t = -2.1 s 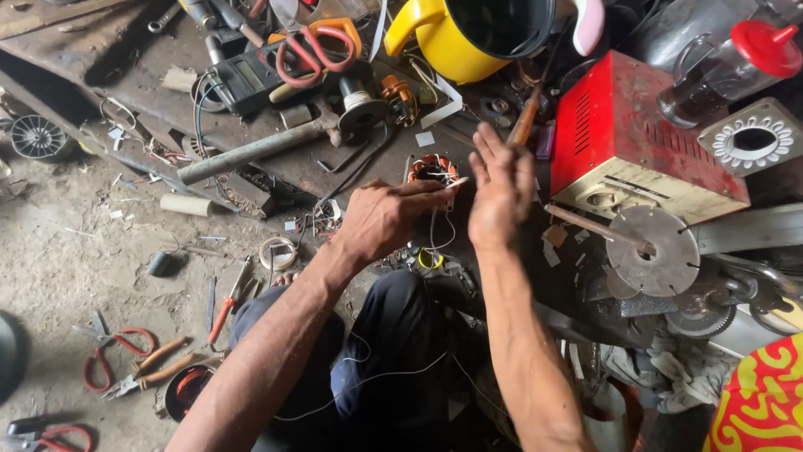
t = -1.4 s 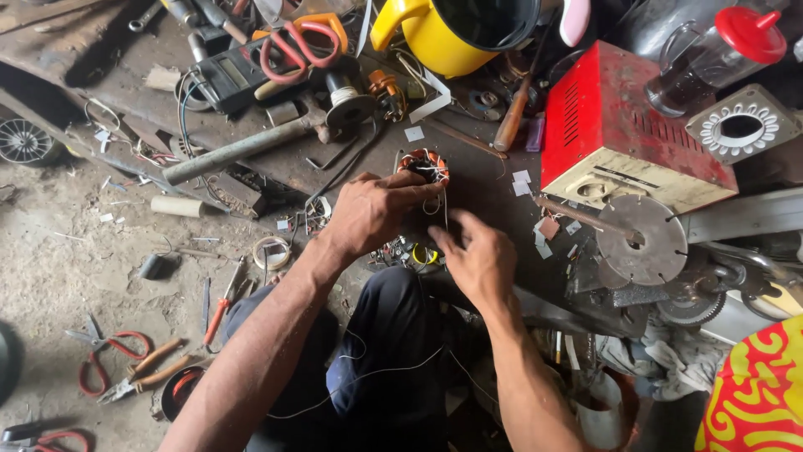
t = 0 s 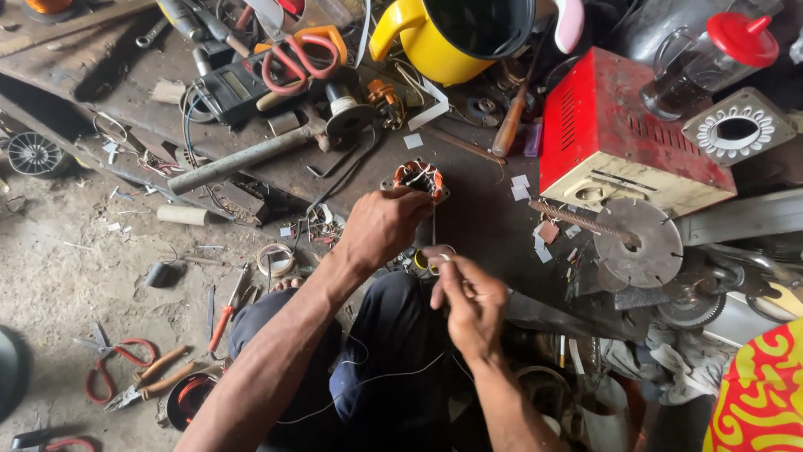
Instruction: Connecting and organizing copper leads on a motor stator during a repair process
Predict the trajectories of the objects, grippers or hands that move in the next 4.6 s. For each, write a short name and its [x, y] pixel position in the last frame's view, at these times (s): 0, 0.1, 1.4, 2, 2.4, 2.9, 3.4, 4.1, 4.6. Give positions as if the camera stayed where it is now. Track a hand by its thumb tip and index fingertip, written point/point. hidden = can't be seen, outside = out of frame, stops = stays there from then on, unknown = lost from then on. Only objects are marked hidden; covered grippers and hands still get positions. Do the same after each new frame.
white lacing string: [434, 241] [430, 238] [439, 273] [435, 241] [431, 243] [467, 263] [444, 228] [445, 229] [429, 237]
left hand: [427, 209]/[431, 202] [429, 210]/[436, 201] [419, 235]/[438, 208] [416, 230]/[438, 206] [415, 228]/[437, 207] [407, 230]/[436, 202] [416, 231]/[427, 211] [421, 213]/[422, 206] [418, 213]/[442, 207]
right hand: [444, 261]/[429, 256] [439, 264]/[425, 255] [463, 245]/[464, 249] [435, 228]/[436, 225] [444, 165]/[442, 161] [480, 354]/[488, 358] [475, 159]/[461, 170] [473, 232]/[459, 225] [426, 262]/[420, 249]

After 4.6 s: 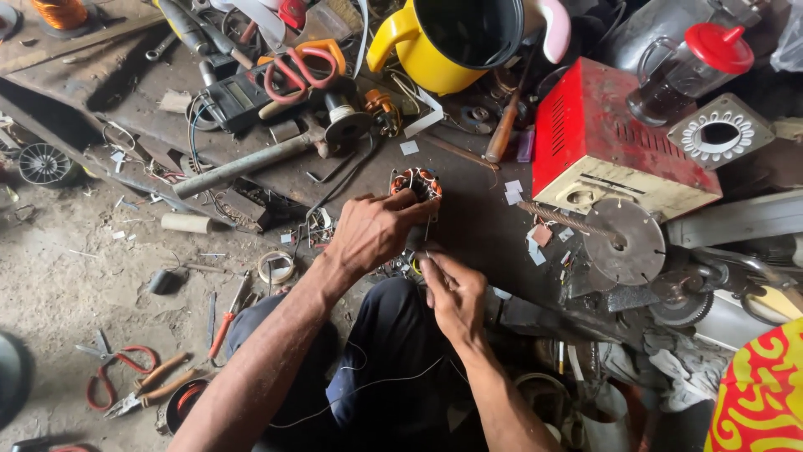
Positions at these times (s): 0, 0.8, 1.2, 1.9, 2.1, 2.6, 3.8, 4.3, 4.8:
white lacing string: [425, 239] [423, 263] [443, 262] [432, 238] [431, 260] [468, 247] [466, 230] [440, 233] [461, 242]
left hand: [414, 215]/[437, 209] [428, 230]/[435, 214] [403, 228]/[436, 203] [400, 227]/[438, 204] [400, 230]/[435, 215] [405, 221]/[440, 203] [426, 218]/[426, 214] [425, 217]/[428, 211] [420, 222]/[436, 215]
right hand: [423, 263]/[417, 250] [435, 241]/[433, 238] [460, 245]/[460, 251] [427, 231]/[434, 222] [426, 206]/[427, 197] [498, 257]/[497, 248] [506, 213]/[490, 222] [455, 259]/[442, 252] [486, 267]/[488, 256]

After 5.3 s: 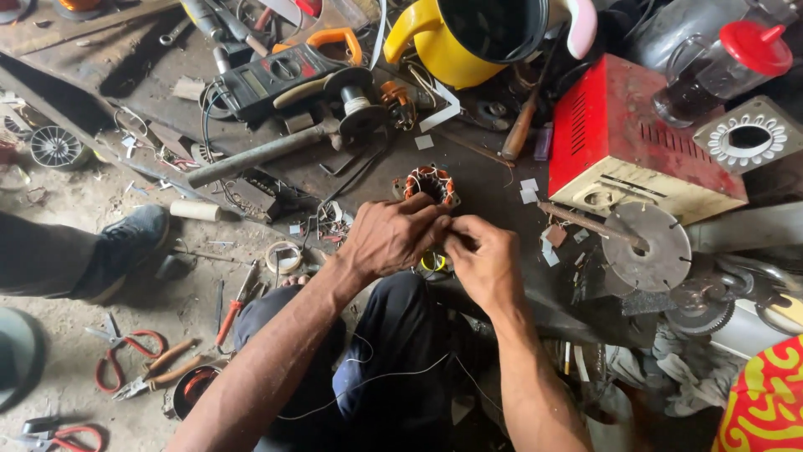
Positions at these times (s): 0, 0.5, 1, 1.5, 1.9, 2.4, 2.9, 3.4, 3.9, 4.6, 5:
white lacing string: [439, 254] [449, 250] [446, 240] [476, 226] [458, 219] [470, 179] [472, 245] [445, 239] [472, 233] [451, 253] [450, 251]
left hand: [445, 225]/[443, 217] [430, 232]/[455, 207] [433, 230]/[452, 208] [432, 231]/[451, 210] [430, 230]/[451, 206] [433, 230]/[449, 210] [438, 220]/[441, 215] [431, 211]/[454, 204] [445, 230]/[462, 201] [414, 220]/[453, 202] [412, 218]/[458, 201]
right hand: [450, 239]/[444, 234] [468, 243]/[466, 247] [453, 216]/[456, 206] [547, 194]/[529, 195] [455, 238]/[472, 212] [486, 122]/[476, 137] [489, 249]/[474, 250] [446, 260]/[435, 254] [488, 244]/[491, 221] [467, 243]/[466, 245] [468, 240]/[463, 245]

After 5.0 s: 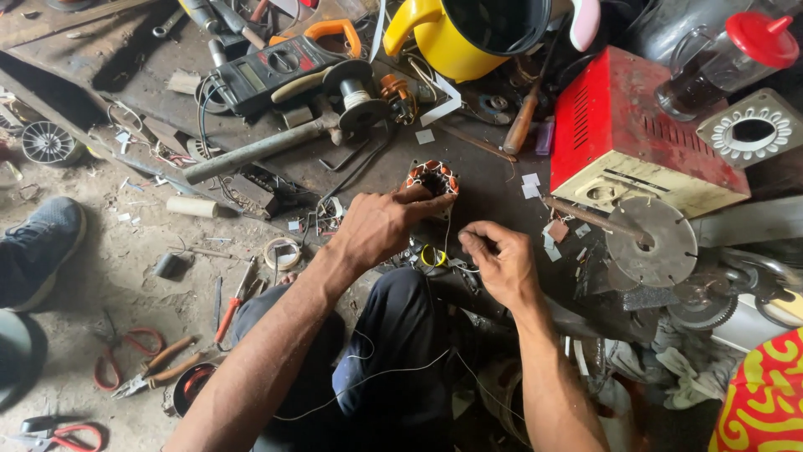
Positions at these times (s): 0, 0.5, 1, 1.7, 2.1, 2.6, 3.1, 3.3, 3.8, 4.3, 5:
white lacing string: [447, 247] [446, 243] [442, 230] [438, 238] [432, 238] [455, 211] [469, 166] [480, 199] [460, 231] [465, 235] [455, 235]
left hand: [408, 214]/[455, 196] [414, 213]/[450, 201] [408, 220]/[448, 203] [414, 217]/[451, 204] [417, 217]/[446, 204] [412, 212]/[448, 198] [428, 209]/[441, 205] [437, 208]/[439, 193] [430, 212]/[435, 212] [426, 214]/[450, 209] [443, 228]/[447, 208]
right hand: [464, 236]/[460, 241] [446, 231]/[446, 231] [454, 190]/[450, 188] [465, 181]/[463, 182] [441, 181]/[442, 180] [463, 230]/[462, 226] [508, 106]/[500, 118] [537, 172]/[522, 180] [498, 233]/[488, 244] [467, 262]/[470, 250] [470, 235]/[467, 231]

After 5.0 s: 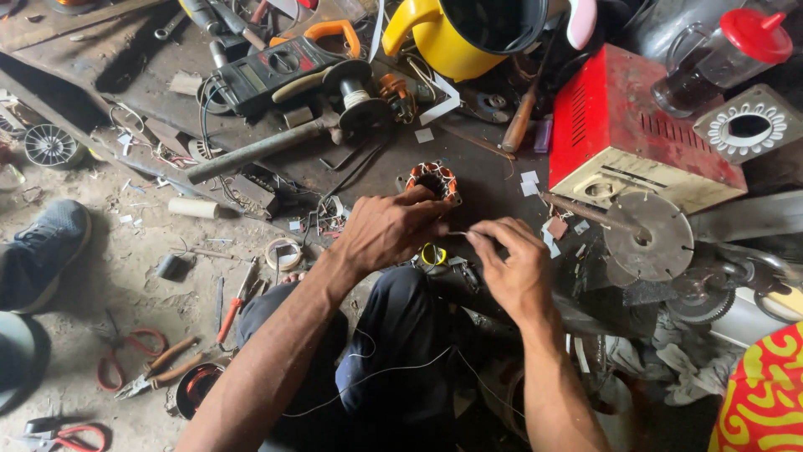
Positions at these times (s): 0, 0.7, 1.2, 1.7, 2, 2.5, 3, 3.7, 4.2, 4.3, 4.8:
white lacing string: [457, 234] [446, 242] [440, 239] [434, 236] [444, 215] [481, 206] [492, 232] [444, 234] [463, 244] [442, 250] [452, 260]
left hand: [444, 227]/[448, 207] [422, 226]/[454, 206] [426, 226]/[456, 209] [424, 225]/[447, 206] [420, 229]/[450, 205] [426, 233]/[451, 210] [431, 228]/[439, 216] [427, 216]/[454, 210] [443, 230]/[451, 214] [448, 230]/[458, 208] [418, 224]/[452, 205]
right hand: [471, 234]/[468, 230] [460, 235]/[463, 234] [447, 194]/[445, 194] [441, 194]/[439, 184] [497, 156]/[496, 150] [486, 146]/[470, 158] [506, 223]/[486, 227] [446, 256]/[433, 251] [489, 239]/[492, 220] [460, 241]/[461, 225] [472, 243]/[472, 246]

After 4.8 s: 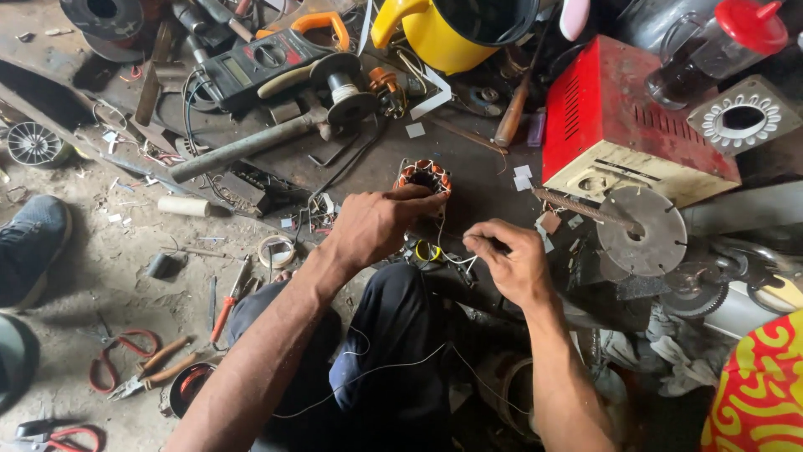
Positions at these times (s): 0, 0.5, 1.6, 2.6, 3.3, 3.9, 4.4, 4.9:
white lacing string: [445, 254] [438, 228] [457, 209] [431, 225] [445, 211] [445, 201] stops
left hand: [410, 218]/[445, 198] [413, 216]/[447, 199] [415, 225]/[444, 211] [437, 257]/[440, 262] [434, 201]/[428, 208] [442, 208]/[428, 198] [442, 183]/[440, 177] [446, 209]/[445, 200]
right hand: [466, 237]/[466, 239] [434, 224]/[428, 223] [461, 177]/[451, 177] [504, 240]/[496, 224] [446, 222]/[443, 220] [453, 212]/[446, 207] [456, 210]/[449, 206] [456, 209]/[450, 200]

